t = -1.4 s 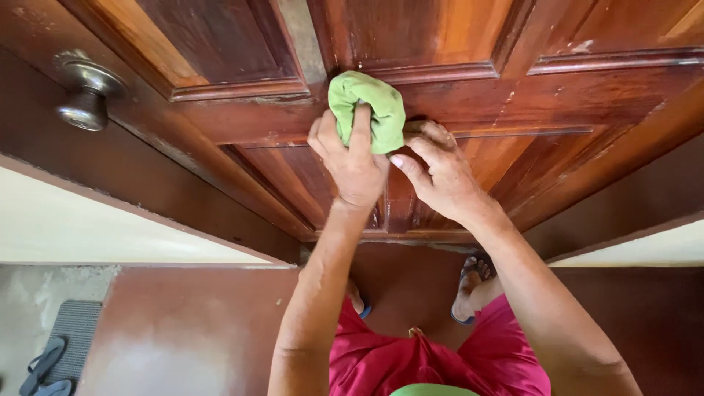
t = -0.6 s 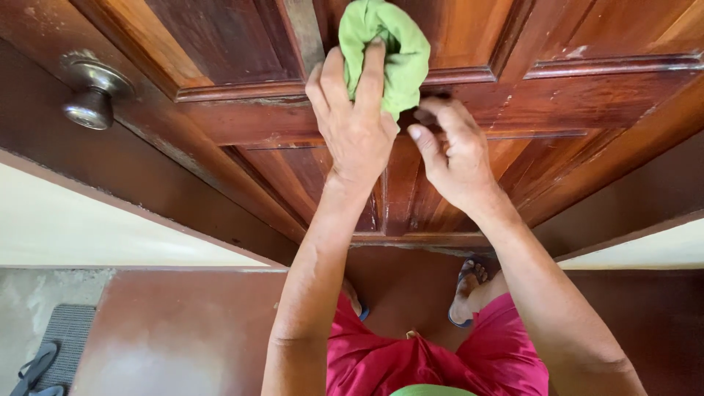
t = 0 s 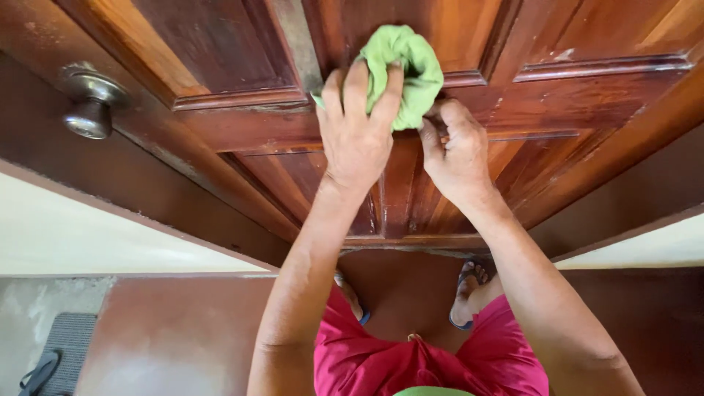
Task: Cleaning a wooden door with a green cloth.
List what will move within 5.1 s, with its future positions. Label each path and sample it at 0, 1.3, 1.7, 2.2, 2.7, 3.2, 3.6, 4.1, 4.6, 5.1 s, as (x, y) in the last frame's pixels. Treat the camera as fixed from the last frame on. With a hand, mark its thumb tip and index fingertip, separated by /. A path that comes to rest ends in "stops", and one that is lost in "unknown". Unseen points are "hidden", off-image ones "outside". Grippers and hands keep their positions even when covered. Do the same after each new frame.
green cloth: (398, 75) (385, 94) (387, 197) (398, 158) (308, 130) outside (378, 50) outside outside (154, 19)
left hand: (381, 96)/(395, 65) (380, 109)/(386, 85) (390, 202)/(381, 188) (399, 166)/(402, 146) (316, 132)/(308, 126) outside (390, 92)/(397, 54) (388, 44)/outside outside (204, 49)/(162, 21)
right hand: (422, 122)/(427, 112) (425, 124)/(430, 122) (423, 126)/(426, 125) (432, 125)/(435, 122) (407, 117)/(413, 114) (401, 20)/outside (391, 94)/(409, 40) (418, 52)/outside (202, 15)/outside (218, 70)/(172, 26)

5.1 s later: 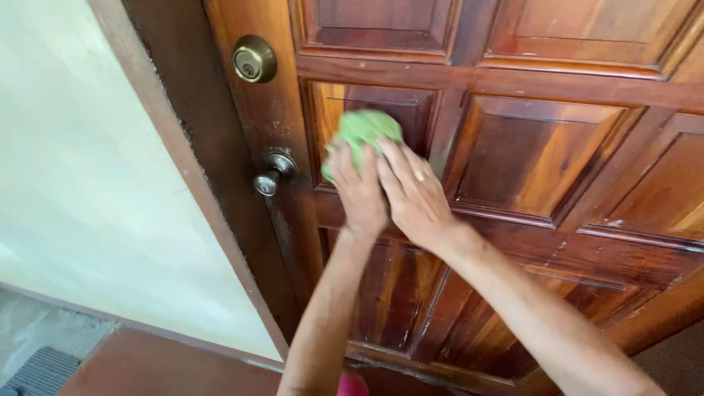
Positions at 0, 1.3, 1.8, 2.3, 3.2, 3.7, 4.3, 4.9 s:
green cloth: (365, 140) outside outside outside outside outside outside outside
left hand: (377, 161)/(366, 141) outside (324, 8)/outside outside outside (558, 55)/outside outside outside
right hand: (393, 179)/(382, 149) outside (334, 15)/outside (294, 31)/outside outside (594, 66)/outside outside outside

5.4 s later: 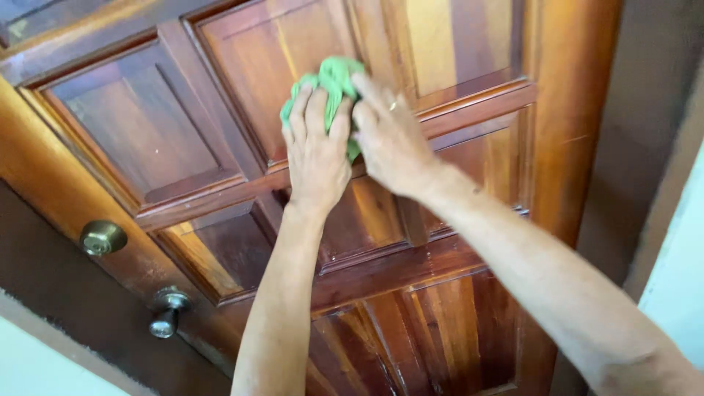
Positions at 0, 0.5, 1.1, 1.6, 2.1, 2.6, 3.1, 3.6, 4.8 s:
green cloth: (328, 97) outside (463, 1) (452, 22) (506, 67) (466, 132) (448, 179) (491, 154) (468, 261)
left hand: (341, 133)/(348, 95) (414, 15)/outside (456, 50)/(478, 5) (447, 56)/(472, 4) unknown
right hand: (360, 132)/(360, 113) (462, 34)/outside (474, 52)/(493, 13) (472, 56)/(482, 30) (501, 76)/(506, 61) (479, 176)/(497, 128) (461, 215)/(469, 208) (509, 195)/(513, 171) (480, 286)/(481, 269)

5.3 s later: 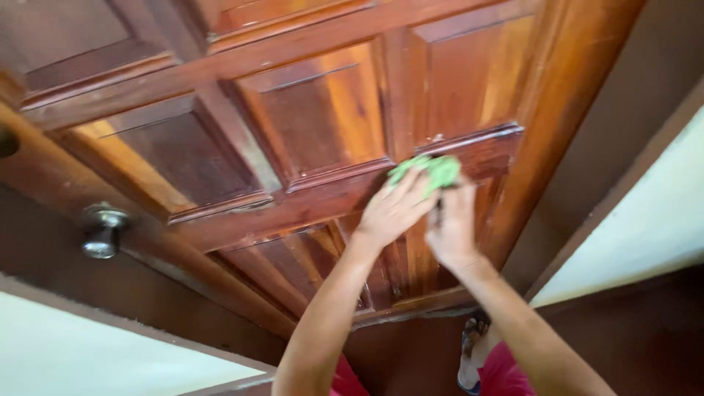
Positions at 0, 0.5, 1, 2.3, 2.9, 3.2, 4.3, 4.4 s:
green cloth: (429, 174) (303, 180) (295, 96) (346, 136) (243, 160) (235, 122) (324, 131) (329, 136)
left hand: (422, 203)/(435, 187) (328, 201)/(314, 184) (320, 131)/(318, 102) (359, 166)/(363, 140) (274, 178)/(252, 166) (269, 151)/(253, 131) (337, 161)/(338, 142) (339, 164)/(346, 146)
right hand: (439, 205)/(436, 185) (327, 213)/(325, 201) (338, 130)/(328, 116) (378, 167)/(373, 151) (278, 189)/(264, 173) (284, 153)/(271, 143) (349, 162)/(348, 155) (355, 163)/(355, 158)

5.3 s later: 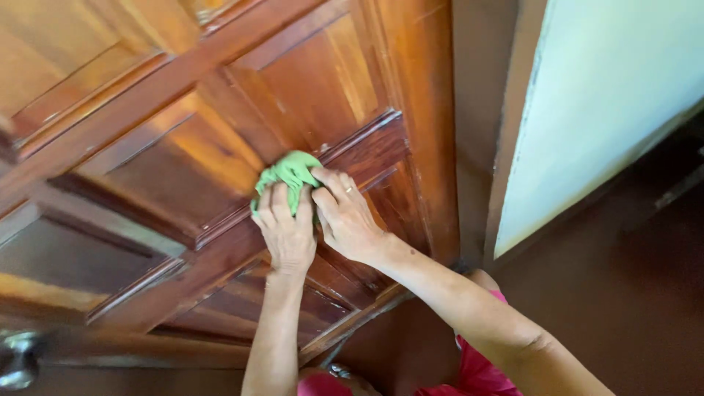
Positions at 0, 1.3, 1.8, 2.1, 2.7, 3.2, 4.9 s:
green cloth: (288, 179) (432, 0) (434, 81) (380, 36) (307, 226) (224, 276) hidden
left hand: (304, 202)/(304, 188) (434, 55)/(452, 13) (445, 111)/(459, 77) (428, 51)/(435, 21) (320, 246)/(317, 230) (247, 282)/(230, 273) unknown
right hand: (319, 207)/(316, 200) (437, 72)/(449, 24) (432, 118)/(451, 85) (414, 59)/(438, 26) (333, 246)/(321, 234) (257, 299)/(239, 282) unknown

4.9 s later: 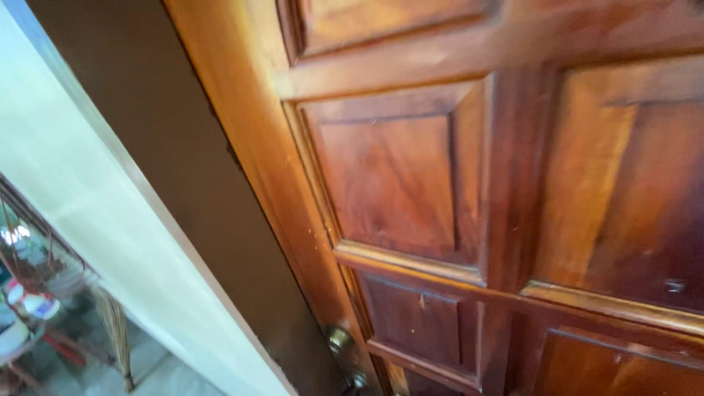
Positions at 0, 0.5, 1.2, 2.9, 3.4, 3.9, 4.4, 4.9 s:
green cloth: hidden hidden (344, 286) (328, 111) (209, 93) (248, 162) (277, 220) (232, 182)

